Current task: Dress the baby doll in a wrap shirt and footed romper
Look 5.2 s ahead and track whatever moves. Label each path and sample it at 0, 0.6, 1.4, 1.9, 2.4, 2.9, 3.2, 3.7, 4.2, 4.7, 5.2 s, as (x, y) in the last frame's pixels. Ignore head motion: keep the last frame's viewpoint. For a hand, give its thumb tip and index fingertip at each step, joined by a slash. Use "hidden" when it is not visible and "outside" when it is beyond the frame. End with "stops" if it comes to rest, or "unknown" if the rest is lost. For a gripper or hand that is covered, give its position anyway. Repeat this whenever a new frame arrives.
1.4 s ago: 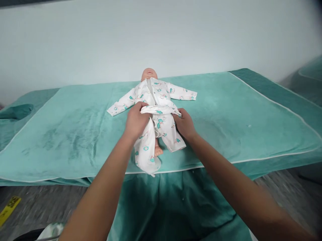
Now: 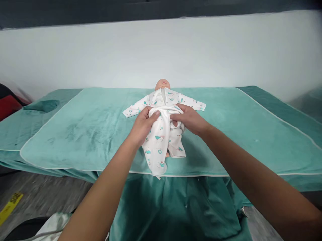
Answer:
white printed baby pants: (162, 134) (164, 138) (164, 140) (170, 153) (169, 154) (165, 145) (166, 140) (165, 139) (166, 137) (166, 137) (167, 141)
white printed baby wrap shirt: (164, 98) (164, 98) (164, 98) (164, 98) (164, 98) (164, 98) (164, 98) (164, 98) (163, 102) (164, 107) (164, 104)
left hand: (162, 113)/(158, 115) (167, 127)/(164, 126) (159, 120)/(160, 119) (161, 161)/(159, 154) (154, 153)/(156, 149) (148, 135)/(150, 134) (148, 126)/(150, 127) (150, 122)/(150, 121) (159, 119)/(159, 111) unknown
right hand: (170, 119)/(172, 118) (169, 118)/(163, 116) (163, 131)/(157, 125) (165, 141)/(164, 139) (160, 144)/(165, 142) (162, 141)/(160, 137) (164, 130)/(162, 129) (163, 128)/(164, 125) (167, 116)/(171, 114) (204, 116)/(206, 116) (180, 135)/(183, 133)

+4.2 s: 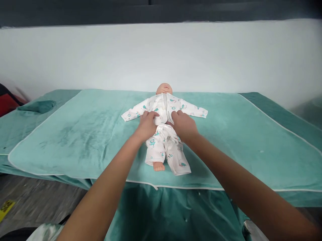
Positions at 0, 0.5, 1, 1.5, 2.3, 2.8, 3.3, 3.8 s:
white printed baby pants: (166, 144) (166, 144) (167, 150) (167, 151) (168, 137) (168, 138) (167, 135) (169, 139)
right hand: (168, 122)/(171, 121) (206, 124)/(209, 123) (182, 145)/(184, 142) (183, 144)/(187, 144) (174, 103)/(177, 106) (179, 119)/(180, 116) (176, 114)/(180, 113) (180, 110)/(180, 110)

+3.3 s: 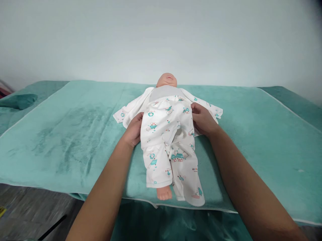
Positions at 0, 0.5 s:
right hand: (183, 115)/(189, 113) (189, 110)/(189, 110)

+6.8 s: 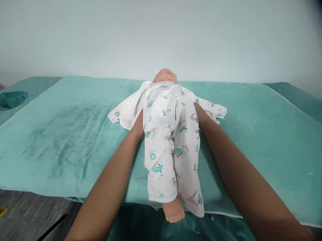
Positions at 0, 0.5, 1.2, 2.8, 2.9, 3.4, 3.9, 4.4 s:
white printed baby pants: (172, 139) (168, 136) (168, 136) (169, 145) (169, 145) (173, 141) (172, 142) (172, 148)
white printed baby wrap shirt: (167, 104) (167, 104) (167, 104) (167, 104) (167, 104) (167, 104) (167, 104) (168, 115)
baby doll: (169, 111) (167, 110) (166, 111) (167, 119) (167, 119) (171, 117) (172, 120) (169, 123)
right hand: (178, 110)/(179, 110) (183, 105)/(182, 102) (187, 102)/(182, 97) (205, 178)/(198, 171) (199, 143)/(190, 135) (189, 140)/(186, 140) (193, 149)/(193, 153) (205, 124)/(210, 114)

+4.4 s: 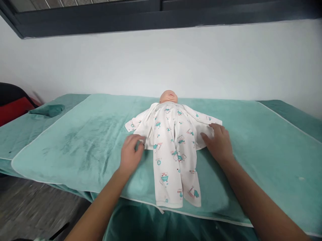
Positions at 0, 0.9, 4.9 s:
left hand: (141, 143)/(145, 140) (162, 122)/(162, 121) unknown
right hand: (203, 133)/(207, 125) (187, 106)/(189, 113) (177, 106)/(177, 104)

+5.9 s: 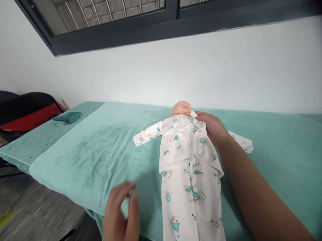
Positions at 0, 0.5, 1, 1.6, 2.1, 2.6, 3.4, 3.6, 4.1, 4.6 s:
left hand: (140, 178)/(142, 170) (184, 113)/(185, 115) (184, 112)/(186, 112) (182, 114)/(185, 112) (182, 114)/(185, 114) stops

